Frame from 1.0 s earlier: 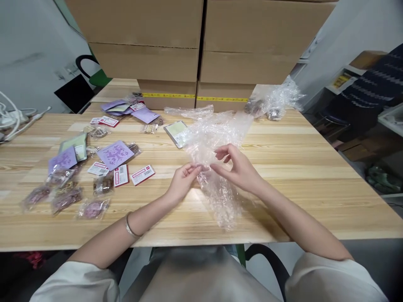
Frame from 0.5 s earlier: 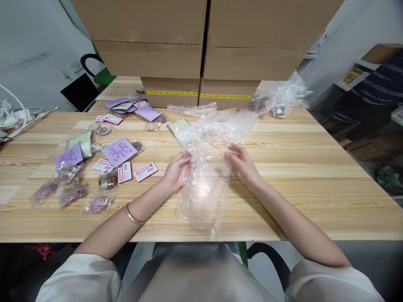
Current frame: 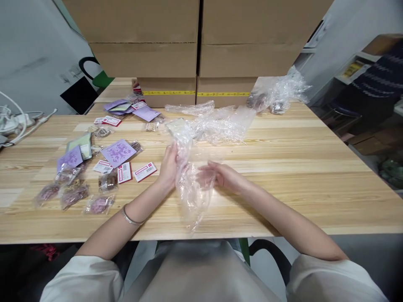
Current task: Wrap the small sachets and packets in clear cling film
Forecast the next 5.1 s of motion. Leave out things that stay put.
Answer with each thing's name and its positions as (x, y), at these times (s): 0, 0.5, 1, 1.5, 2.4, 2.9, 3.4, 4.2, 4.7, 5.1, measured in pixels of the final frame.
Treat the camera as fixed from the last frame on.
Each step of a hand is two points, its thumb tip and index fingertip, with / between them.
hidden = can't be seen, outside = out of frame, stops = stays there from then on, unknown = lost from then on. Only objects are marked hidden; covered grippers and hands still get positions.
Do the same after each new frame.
clear cling film sheet: (192, 180) (205, 159) (208, 164) (210, 161) (209, 165) (209, 165) (209, 165) (209, 165) (209, 168) (215, 172)
purple patterned sachet: (118, 152) (118, 152) (118, 152) (118, 152) (125, 132) (197, 169) stops
purple sachet with barcode: (146, 112) (146, 112) (146, 112) (146, 112) (146, 112) (146, 112) (153, 107) (208, 164) stops
left hand: (175, 141)/(180, 147) (155, 144)/(159, 144) (166, 144)/(167, 146) (166, 147)/(166, 150) (127, 151)/(123, 132) (177, 130)/(174, 128) (154, 116)/(153, 114) (154, 171)/(166, 159) (166, 173)/(174, 170) (177, 168)/(187, 157)
right hand: (208, 159)/(203, 172) (247, 137)/(244, 147) (245, 145)/(247, 149) (256, 139)/(251, 143) (214, 175)/(210, 158) (222, 164)/(216, 153) (218, 166)/(214, 154) (270, 163)/(264, 149) (254, 159)/(258, 151) (248, 158)/(241, 158)

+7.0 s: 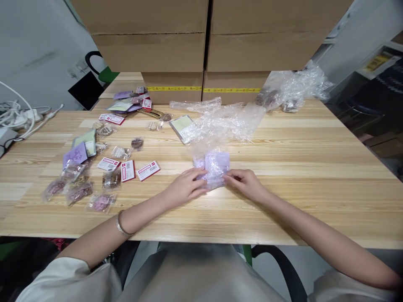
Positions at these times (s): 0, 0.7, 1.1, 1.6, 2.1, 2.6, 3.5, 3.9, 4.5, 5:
clear cling film sheet: (210, 166) (213, 164) (215, 168) (216, 169) (218, 173) (218, 181) (280, 88) (276, 89) stops
purple patterned sachet: (206, 170) (208, 170) (210, 172) (211, 170) (213, 173) (213, 181) (276, 90) hidden hidden hidden
purple sachet with barcode: (217, 165) (219, 165) (222, 170) (222, 166) (225, 169) (223, 182) (281, 87) hidden hidden hidden
clear cling film sheet: hidden hidden hidden hidden hidden (226, 123) (226, 123) (223, 138) (210, 148) (210, 154)
left hand: (207, 192)/(208, 186) (207, 185)/(217, 180) (209, 192)/(219, 186) (207, 189)/(217, 185) (208, 195)/(220, 182) (212, 182)/(217, 179) (203, 166)/(206, 165) (206, 170)/(208, 169) (199, 159)/(203, 158) (192, 152)/(190, 151)
right hand: (224, 177)/(225, 183) (222, 166)/(229, 144) (215, 159)/(209, 151) (219, 186)/(207, 171) (216, 201)/(209, 171) (229, 189)/(216, 178) (281, 83)/(288, 84) (224, 139)/(226, 136) (217, 150)/(220, 159) (233, 156)/(234, 162)

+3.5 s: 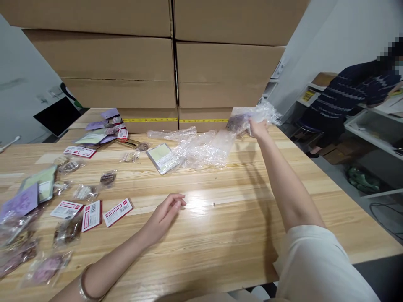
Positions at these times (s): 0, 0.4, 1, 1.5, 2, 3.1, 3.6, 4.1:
clear cling film sheet: (205, 149) (202, 165) (188, 179) (187, 186) (197, 174) (186, 207) (191, 216) (197, 214)
left hand: (179, 202)/(184, 199) (182, 207)/(185, 204) (174, 195)/(180, 192) (167, 188)/(166, 185) (184, 191)/(178, 195) (164, 208)/(160, 198) (177, 199)/(170, 203) (137, 192)/(131, 202)
right hand: (242, 119)/(249, 119) (200, 168)/(203, 164) (193, 182)/(197, 191) (209, 189)/(210, 195) (204, 199)/(202, 188) (210, 193)/(215, 196) (215, 190)/(216, 201) (246, 179)/(245, 190)

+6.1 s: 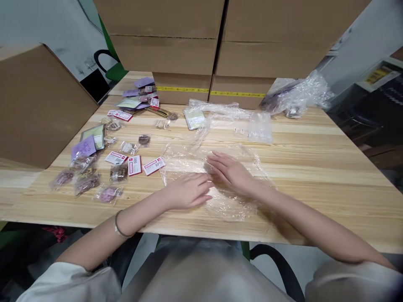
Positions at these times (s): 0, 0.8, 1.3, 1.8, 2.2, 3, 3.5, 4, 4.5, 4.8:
clear cling film sheet: (217, 180) (216, 184) (216, 184) (216, 184) (216, 184) (216, 184) (219, 183) (215, 183) (236, 189) (237, 190)
small dark brown packet: (144, 139) (144, 139) (144, 140) hidden hidden (214, 175) stops
small clear packet of beige pieces: (162, 124) (162, 124) (162, 124) (162, 124) (181, 140) (227, 180) (225, 182) hidden hidden hidden
left hand: (208, 196)/(213, 185) (198, 228)/(214, 203) (149, 142)/(140, 131) (168, 127)/(152, 116) (169, 125)/(165, 121) (214, 187)/(212, 164) (180, 164)/(167, 169) (170, 175)/(157, 184) (250, 184)/(246, 183) (230, 194)/(244, 196)
right hand: (213, 171)/(205, 163) (207, 159)/(206, 144) (210, 155)/(216, 140) (210, 155)/(216, 140) (214, 151)/(218, 139) (228, 189)/(227, 167) (256, 169)/(267, 168) (211, 198)/(201, 175) (236, 164)/(225, 166) (232, 166)/(232, 160)

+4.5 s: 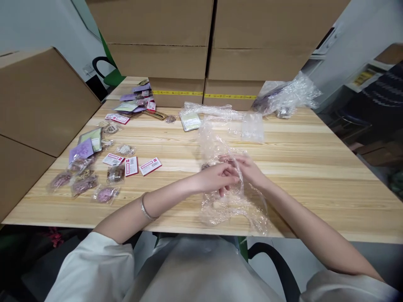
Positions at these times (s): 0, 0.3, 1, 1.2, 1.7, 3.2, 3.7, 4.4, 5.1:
clear cling film sheet: (227, 183) (229, 184) (233, 186) (233, 186) (218, 182) (216, 173) (215, 164) (217, 169) (222, 174)
small dark brown packet: (205, 172) (205, 172) hidden hidden hidden (212, 177) (212, 172) (213, 173) (218, 172)
left hand: (241, 179)/(238, 179) (223, 190)/(236, 191) (222, 211)/(233, 181) (226, 195)/(233, 177) (224, 186)/(226, 178) (207, 219)/(220, 187) (208, 176)/(218, 168) (207, 192)/(219, 174) (207, 183)/(217, 179)
right hand: (228, 160)/(219, 164) (224, 163)/(226, 158) (251, 173)/(264, 185) (252, 184)/(261, 187) (215, 186)/(207, 176) (227, 189)/(224, 189) (221, 167)/(229, 169) (220, 162)/(214, 164) (236, 186)/(218, 179)

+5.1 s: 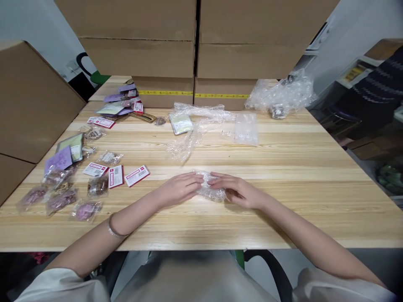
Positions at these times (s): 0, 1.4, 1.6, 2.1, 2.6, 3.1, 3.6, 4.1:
clear cling film sheet: (211, 186) hidden (268, 101) stops
clear cling film sheet: (183, 147) (183, 147) (183, 147) (178, 133) (192, 188) (193, 185) (196, 186) (195, 172)
left hand: (197, 192)/(208, 188) (193, 185)/(202, 176) (192, 184)/(200, 178) (183, 175)/(185, 174) (186, 165)/(193, 167) (171, 158)/(170, 163) (169, 156)/(181, 160) (158, 148)/(166, 150)

